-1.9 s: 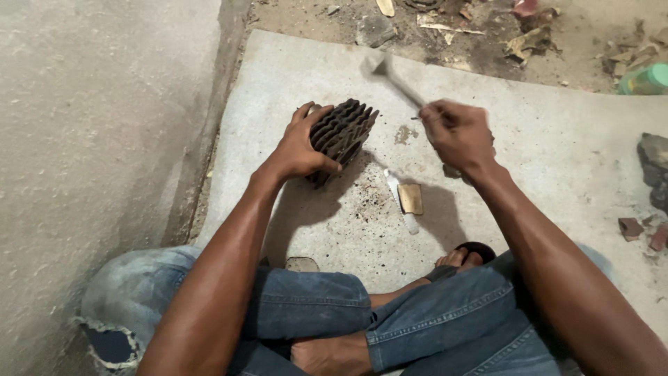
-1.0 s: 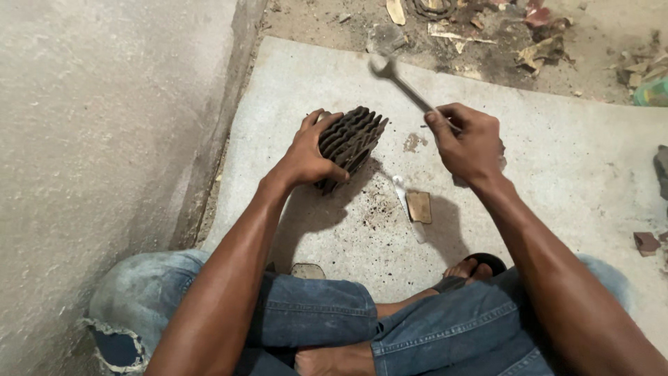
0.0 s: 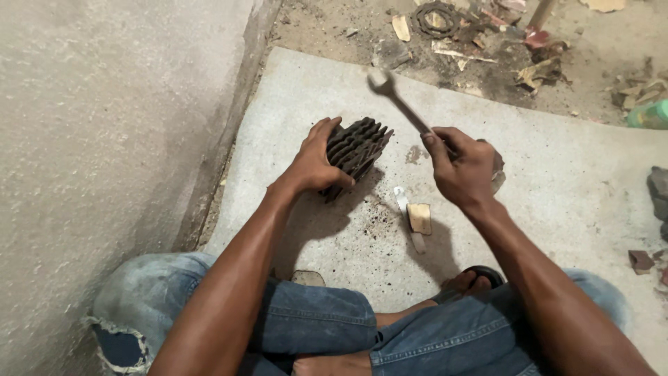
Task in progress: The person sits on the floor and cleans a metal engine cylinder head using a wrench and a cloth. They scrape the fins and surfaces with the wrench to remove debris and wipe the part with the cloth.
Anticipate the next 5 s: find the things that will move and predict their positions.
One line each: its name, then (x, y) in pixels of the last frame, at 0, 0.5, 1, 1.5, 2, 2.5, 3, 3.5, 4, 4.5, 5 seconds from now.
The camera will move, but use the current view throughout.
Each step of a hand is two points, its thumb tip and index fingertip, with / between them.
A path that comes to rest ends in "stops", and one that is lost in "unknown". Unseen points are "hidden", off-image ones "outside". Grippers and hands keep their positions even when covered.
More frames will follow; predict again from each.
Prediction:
steel open-end wrench: (410, 114) (393, 143) (411, 115) (389, 152) (417, 119) (399, 149) (408, 135) (393, 157) (410, 138) (415, 132) (411, 139)
right hand: (430, 136)/(425, 136) (413, 156)/(411, 157) (434, 135)/(429, 134) (407, 170)/(409, 168) (437, 137)/(434, 137) (423, 165)/(421, 165) (432, 150)/(429, 150) (419, 170)/(418, 170) (433, 151)/(430, 156) (432, 153)/(427, 155) (434, 153)/(432, 156)

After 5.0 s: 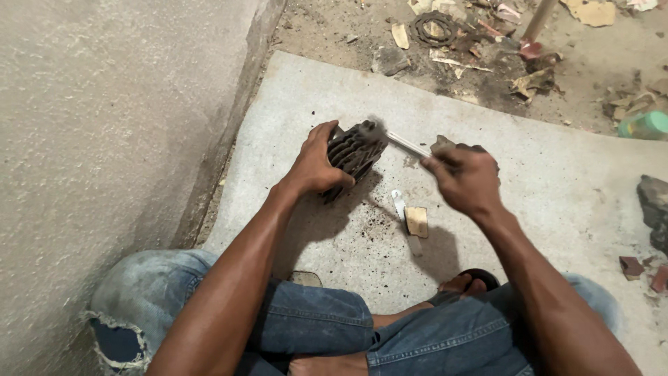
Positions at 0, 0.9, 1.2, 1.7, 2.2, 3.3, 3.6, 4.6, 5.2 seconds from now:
finned metal engine cylinder: (356, 156) (357, 157) (356, 157) (356, 157) (354, 156) (353, 157) (354, 158) (352, 158) (342, 164)
steel open-end wrench: (407, 145) (398, 155) (396, 153) (405, 129) (412, 108) (409, 132) (411, 142) (408, 154) (444, 155)
left hand: (351, 185)/(334, 122) (352, 185)/(335, 123) (351, 186)/(335, 126) (351, 186)/(331, 124) (349, 185)/(333, 124) (349, 189)/(333, 128) (348, 188)/(334, 127) (346, 189)/(333, 127) (319, 200)/(334, 134)
right hand: (430, 160)/(428, 162) (416, 170)/(418, 173) (410, 171)/(413, 169) (426, 147)/(422, 148) (426, 139)/(422, 133) (427, 151)/(422, 155) (432, 153)/(429, 158) (427, 172)/(426, 173) (421, 179)/(435, 165)

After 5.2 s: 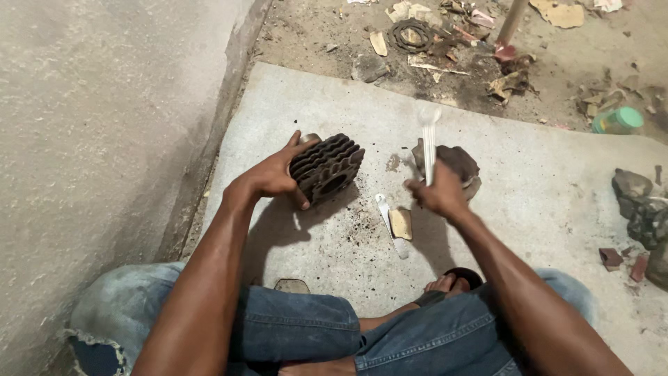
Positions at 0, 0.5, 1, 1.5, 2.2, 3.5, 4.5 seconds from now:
finned metal engine cylinder: (327, 169) (329, 169) (346, 183) stops
steel open-end wrench: (429, 155) (390, 179) (448, 110) (422, 84) (415, 126) (342, 72) (386, 114)
flat metal blade with a hole: (389, 225) (397, 197) (406, 163) (352, 123) (328, 136) (317, 144) (308, 142)
left hand: (305, 206)/(318, 139) (306, 195)/(313, 158) (337, 196)/(340, 147) (350, 152)/(353, 145) (333, 158)/(333, 157) (324, 168)/(329, 147) (317, 148)/(316, 151)
right hand: (407, 180)/(421, 165) (395, 212)/(401, 202) (417, 150)/(430, 141) (394, 121)/(405, 124) (400, 154)/(408, 160) (368, 101)/(354, 78) (404, 139)/(400, 124)

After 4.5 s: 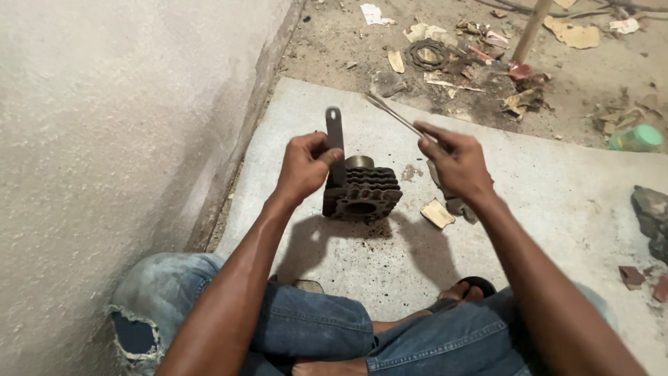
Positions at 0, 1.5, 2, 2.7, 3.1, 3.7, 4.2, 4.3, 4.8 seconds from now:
steel open-end wrench: (405, 122) (399, 140) (361, 69) (353, 105) (396, 89) (410, 101) (375, 153) (379, 122) (388, 121)
flat metal blade with a hole: (336, 146) (334, 145) (336, 148) (343, 150) (343, 147) (361, 156) stops
left hand: (340, 153)/(339, 156) (339, 150)/(340, 151) (342, 151)/(342, 150) (348, 161)/(350, 156) (342, 156)/(345, 137) (355, 168)/(365, 160) (345, 173)/(356, 170) (349, 172)/(364, 161) (351, 176)/(364, 164)
right hand: (422, 146)/(418, 132) (413, 158)/(410, 145) (377, 83)/(368, 72) (374, 105)/(366, 98) (413, 111)/(405, 97) (428, 124)/(423, 111) (399, 156)/(388, 146) (404, 144)/(396, 131) (411, 139)/(404, 128)

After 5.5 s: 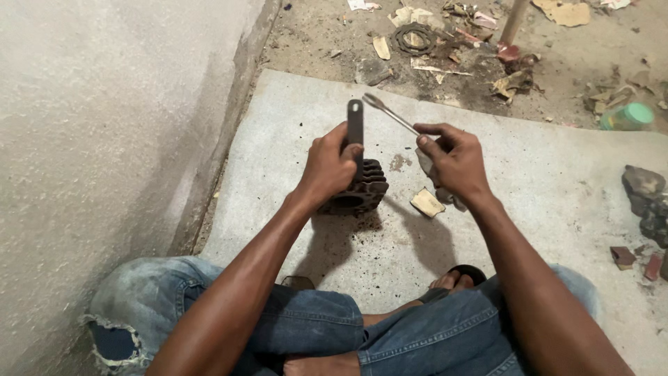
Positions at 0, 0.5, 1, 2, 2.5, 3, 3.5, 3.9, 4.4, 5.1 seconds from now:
steel open-end wrench: (403, 122) (405, 114) (388, 107) (388, 100) (390, 102) (410, 113) (400, 133) (397, 80) (370, 78) (396, 131)
flat metal blade with a hole: (355, 137) (361, 140) (361, 142) (359, 143) (359, 150) (339, 132) (339, 141) (346, 144) (346, 142) (328, 140)
left hand: (353, 152)/(359, 134) (361, 151)/(371, 140) (345, 162)/(360, 134) (356, 156)/(365, 136) (353, 160)/(362, 157) (343, 140)/(347, 140) (340, 150)/(343, 146) (345, 153)/(352, 153) (341, 155)/(352, 148) (331, 148)/(338, 142)
right hand: (421, 140)/(417, 129) (424, 135)/(420, 121) (424, 116)/(413, 107) (417, 107)/(411, 100) (422, 109)/(413, 103) (432, 133)/(427, 124) (418, 152)/(415, 140) (416, 114)/(409, 99) (389, 103)/(382, 94) (415, 150)/(411, 137)

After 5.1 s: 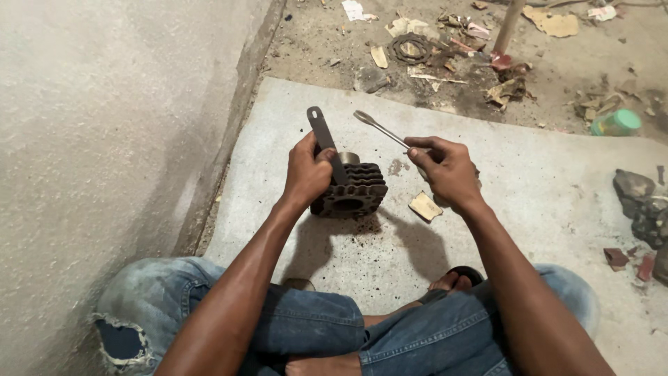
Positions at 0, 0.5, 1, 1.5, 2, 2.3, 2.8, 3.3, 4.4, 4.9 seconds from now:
steel open-end wrench: (392, 136) (394, 134) (391, 126) (367, 91) (364, 123) (396, 117) (391, 144) (392, 121) (361, 92) (392, 114)
flat metal blade with a hole: (327, 145) (342, 145) (341, 144) (346, 145) (345, 153) (311, 128) (325, 141) (329, 141) (339, 148) (320, 127)
left hand: (330, 153)/(336, 146) (344, 151)/(347, 149) (344, 153)/(349, 150) (337, 160)/(352, 144) (338, 172)/(351, 166) (316, 136)/(316, 132) (328, 147)/(328, 144) (329, 150)/(335, 150) (333, 162)/(341, 162) (319, 138)/(327, 133)
right hand: (411, 154)/(407, 142) (412, 151)/(408, 141) (408, 142)/(405, 131) (393, 95)/(383, 84) (386, 132)/(381, 126) (418, 140)/(415, 129) (406, 161)/(405, 149) (411, 136)/(407, 127) (378, 107)/(371, 93) (412, 139)/(408, 127)

